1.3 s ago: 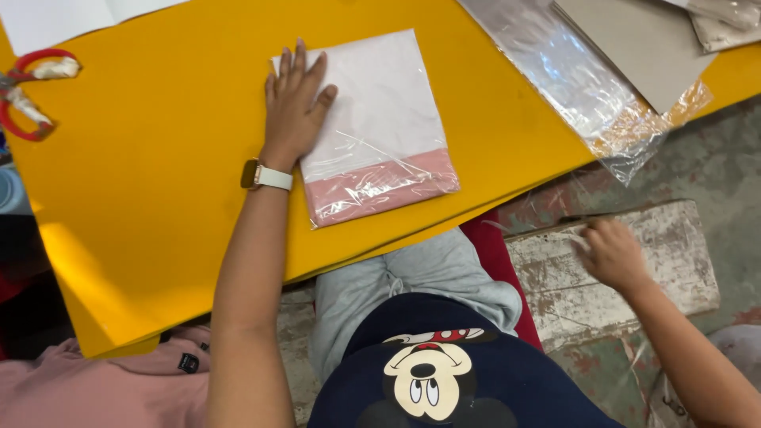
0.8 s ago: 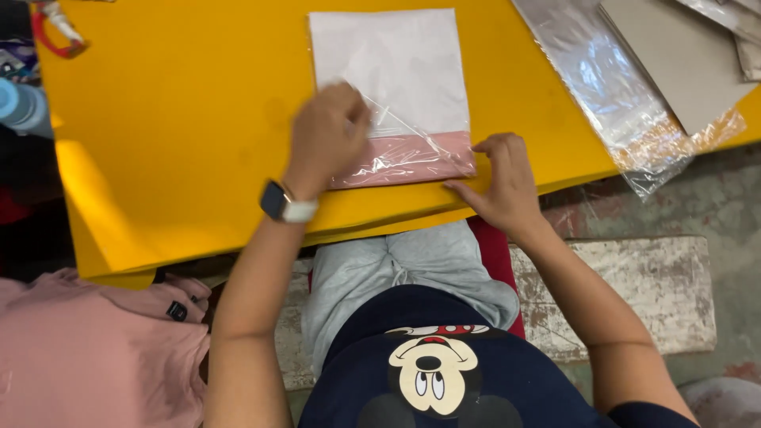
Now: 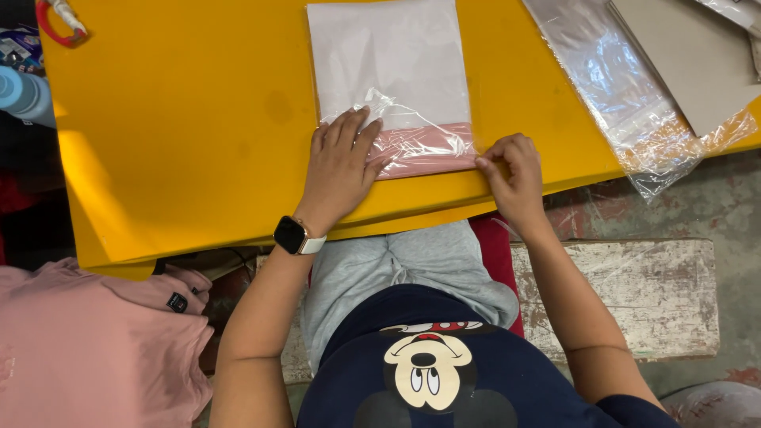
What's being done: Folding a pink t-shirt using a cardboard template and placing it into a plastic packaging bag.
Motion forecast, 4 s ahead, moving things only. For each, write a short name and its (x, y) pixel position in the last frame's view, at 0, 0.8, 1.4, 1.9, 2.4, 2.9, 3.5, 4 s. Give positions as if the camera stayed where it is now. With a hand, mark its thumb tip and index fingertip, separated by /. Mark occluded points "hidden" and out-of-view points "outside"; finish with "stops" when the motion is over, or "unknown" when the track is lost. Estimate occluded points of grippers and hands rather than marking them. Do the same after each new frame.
left hand: (387, 157)/(380, 126) (388, 158)/(382, 126) (387, 156)/(382, 123) (386, 155)/(378, 119) (386, 156)/(380, 121) (387, 159)/(362, 94) (375, 82)/(363, 41) (361, 63)/(350, 28)
right hand: (480, 155)/(483, 158) (476, 83)/(481, 75) (470, 78)/(453, 71) (479, 65)/(462, 46) (465, 85)/(479, 62) (445, 128)/(445, 86) (382, 78)/(367, 41) (410, 46)/(405, 21)

